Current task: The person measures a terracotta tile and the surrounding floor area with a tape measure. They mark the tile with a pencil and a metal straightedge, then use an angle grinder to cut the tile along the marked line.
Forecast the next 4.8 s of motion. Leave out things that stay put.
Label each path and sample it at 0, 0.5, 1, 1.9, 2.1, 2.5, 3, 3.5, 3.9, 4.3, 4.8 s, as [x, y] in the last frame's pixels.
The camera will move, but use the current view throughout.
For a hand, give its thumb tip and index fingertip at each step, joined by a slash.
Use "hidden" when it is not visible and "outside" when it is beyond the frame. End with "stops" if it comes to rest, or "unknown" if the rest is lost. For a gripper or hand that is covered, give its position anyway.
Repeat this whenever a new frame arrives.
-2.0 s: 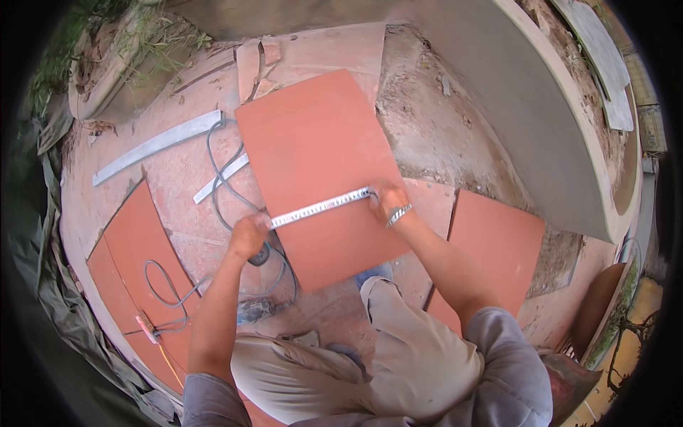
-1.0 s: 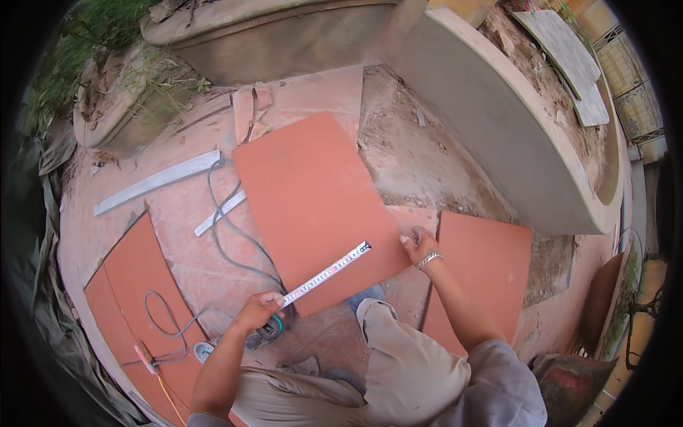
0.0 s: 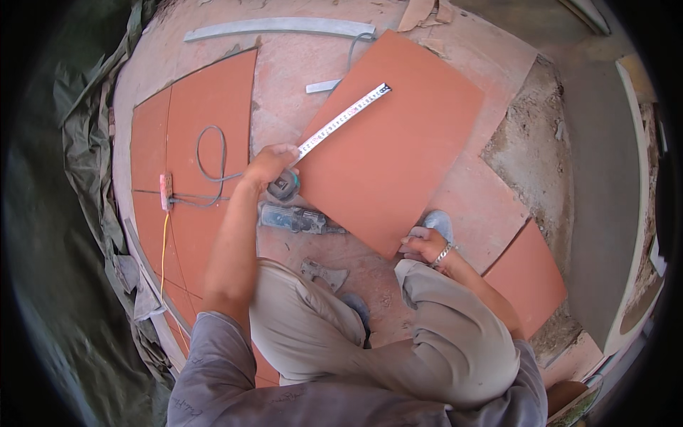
large terracotta tile: [391, 141] [392, 144] [405, 145] [402, 141] [406, 142] [405, 144] [409, 137] [396, 140] [389, 136] [386, 136] [391, 132]
teal and black tape measure: [283, 185] [278, 189] [280, 316] [309, 250] [279, 279] [201, 327] [228, 327] [232, 300] [227, 300] [212, 271] [412, 219]
dusty blue angle grinder: [288, 218] [288, 218] [288, 218] [257, 227] [234, 246] [169, 297] [195, 297] [212, 267] [217, 269] [243, 248] [243, 248]
left hand: [296, 153]/[298, 155] [288, 154]/[292, 158] [256, 283]/[282, 286] [297, 215]/[301, 223] [274, 244]/[277, 249] [196, 305]/[182, 309] [229, 307]/[216, 306] [235, 278]/[229, 275] [232, 275]/[236, 289] [225, 236]/[229, 236] [460, 169]/[451, 179]
right hand: [402, 240]/[399, 237] [410, 217]/[401, 222] [426, 217]/[416, 219] [422, 214]/[411, 215] [422, 214]/[411, 219] [420, 214]/[410, 218] [416, 211]/[412, 217] [404, 221]/[407, 229] [393, 226]/[406, 234] [387, 223]/[390, 231] [430, 204]/[423, 207]

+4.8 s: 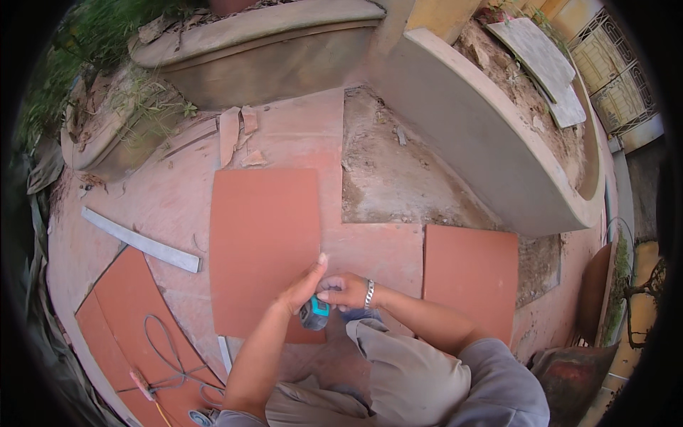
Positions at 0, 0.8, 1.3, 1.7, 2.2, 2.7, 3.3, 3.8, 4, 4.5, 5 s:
teal and black tape measure: [315, 313] [281, 337] [310, 336] [354, 304] [353, 299] [355, 296] [356, 290] stops
left hand: [320, 254]/[328, 258] [300, 313]/[303, 318] [315, 310]/[321, 313] [347, 278]/[352, 282] [347, 272]/[351, 275] [348, 272]/[351, 276] [345, 269]/[346, 274] [346, 268]/[347, 271] [346, 268]/[348, 272] [346, 268]/[348, 272] [347, 271]/[344, 277]
right hand: [317, 296]/[318, 298] [419, 201]/[419, 208] [343, 233]/[344, 242] [347, 206]/[350, 213] stops

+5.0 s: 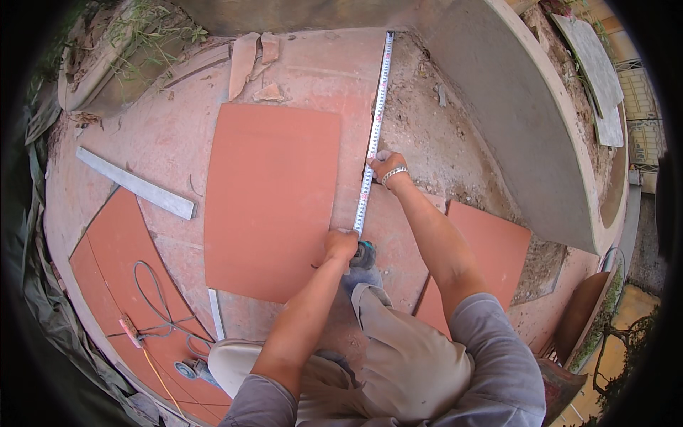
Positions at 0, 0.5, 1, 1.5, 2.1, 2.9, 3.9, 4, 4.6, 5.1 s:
teal and black tape measure: [363, 254] [362, 254] [361, 254] [361, 254] [362, 253] [358, 250] [297, 266] [285, 268] [230, 322] [255, 325]
dark red pencil: [315, 266] [315, 265] hidden hidden hidden hidden [261, 267] [250, 267] [226, 293] [214, 308]
left hand: [356, 232]/[352, 238] [356, 232]/[351, 237] [356, 231]/[353, 236] [357, 232]/[356, 237] [356, 231]/[355, 236] [357, 217]/[359, 220] [295, 224]/[301, 227] [282, 230]/[287, 233] [217, 300]/[221, 300] [234, 306]/[237, 305]
right hand: [367, 160]/[371, 165] [367, 161]/[372, 165] [367, 159]/[373, 165] [367, 159]/[372, 164] [367, 159]/[372, 164] [368, 170]/[371, 175] [313, 202]/[319, 204] [307, 206]/[313, 208] [256, 114]/[242, 99] [260, 110]/[254, 108]

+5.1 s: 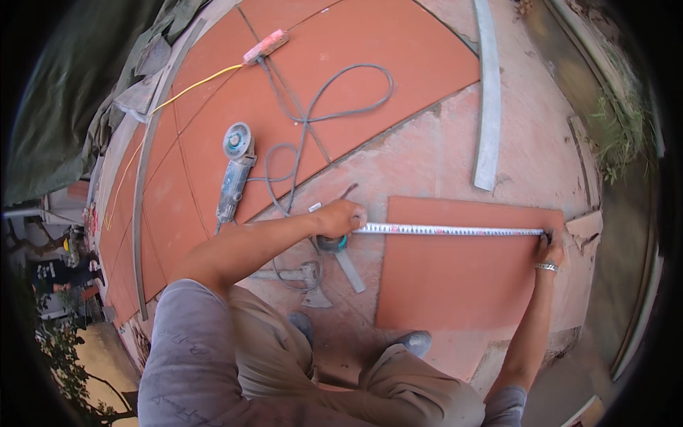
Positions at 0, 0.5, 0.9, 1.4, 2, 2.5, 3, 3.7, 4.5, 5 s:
teal and black tape measure: [331, 241] [355, 217] [364, 218] [379, 215] [361, 227] [361, 219] [362, 217] [364, 216] [360, 216] [357, 209]
dark red pencil: [349, 192] [356, 164] [366, 167] [375, 167] [365, 167] [355, 168] [355, 165] [357, 164] [356, 164] [359, 158]
left hand: [360, 224]/[360, 226] [379, 198]/[379, 200] [380, 199]/[378, 201] [389, 199]/[392, 201] [374, 207]/[372, 208] [373, 198]/[369, 203] [371, 197]/[367, 201] [373, 197]/[370, 202] [371, 196]/[369, 201] [373, 193]/[372, 197]
right hand: [546, 235]/[547, 229] [556, 223]/[561, 223] [556, 218]/[560, 210] unknown

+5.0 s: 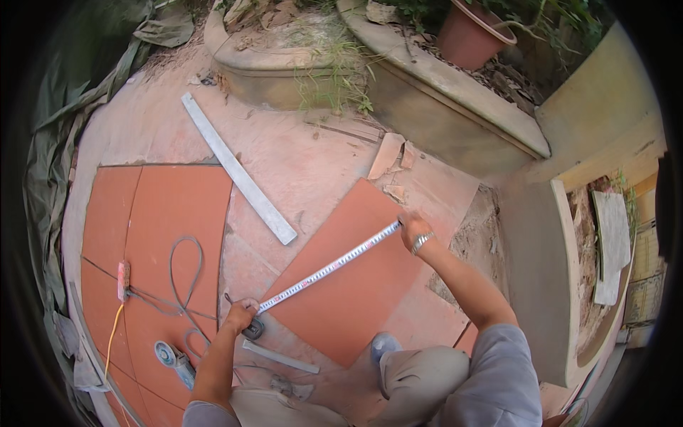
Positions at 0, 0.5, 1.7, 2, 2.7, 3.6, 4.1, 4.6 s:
large terracotta tile: [466, 339] [466, 339] [466, 339] [466, 339] [466, 339] [479, 388] [481, 383] [475, 394]
teal and black tape measure: [253, 328] [244, 330] [303, 338] [303, 338] [308, 338] [332, 329] [347, 318] [356, 315]
left hand: [257, 307]/[259, 310] [254, 313]/[252, 313] [341, 333]/[333, 337] [338, 335]/[332, 338] [337, 332]/[331, 334] [358, 317]/[351, 322] [371, 307]/[365, 312] [378, 300]/[372, 305]
right hand: [404, 227]/[401, 220] [426, 323]/[425, 314] [465, 331]/[464, 326] [453, 333]/[454, 329] [444, 337]/[444, 335] [459, 332]/[472, 325] [461, 325]/[465, 320] [457, 341]/[461, 335]

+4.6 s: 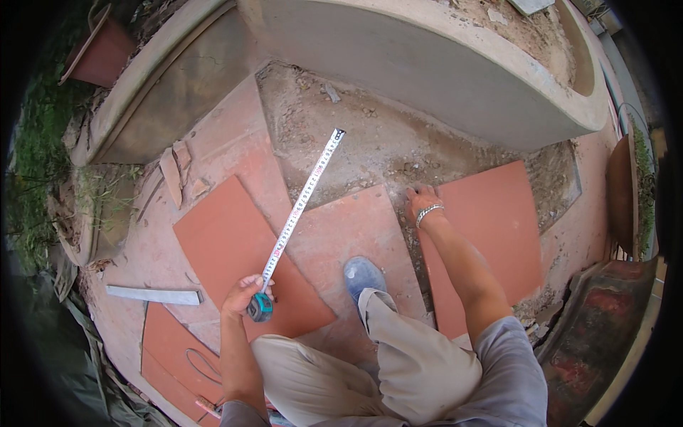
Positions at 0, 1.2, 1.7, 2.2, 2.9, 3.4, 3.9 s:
teal and black tape measure: [259, 306] [230, 300] [239, 262] [273, 257] [294, 258] [252, 193] [243, 146]
dark red pencil: hidden hidden hidden [241, 243] [250, 238] [229, 181] [214, 132]
left hand: [262, 279]/[269, 282] [245, 275]/[246, 279] [252, 238]/[252, 243] [280, 227]/[274, 229] [284, 231]/[286, 231] [262, 165]/[261, 167] [250, 121]/[247, 125]
right hand: [408, 205]/[409, 193] [388, 189]/[384, 191] [390, 191]/[390, 189] [393, 187]/[394, 186] [396, 188]/[396, 187] [381, 138]/[382, 137] [350, 88]/[351, 85]

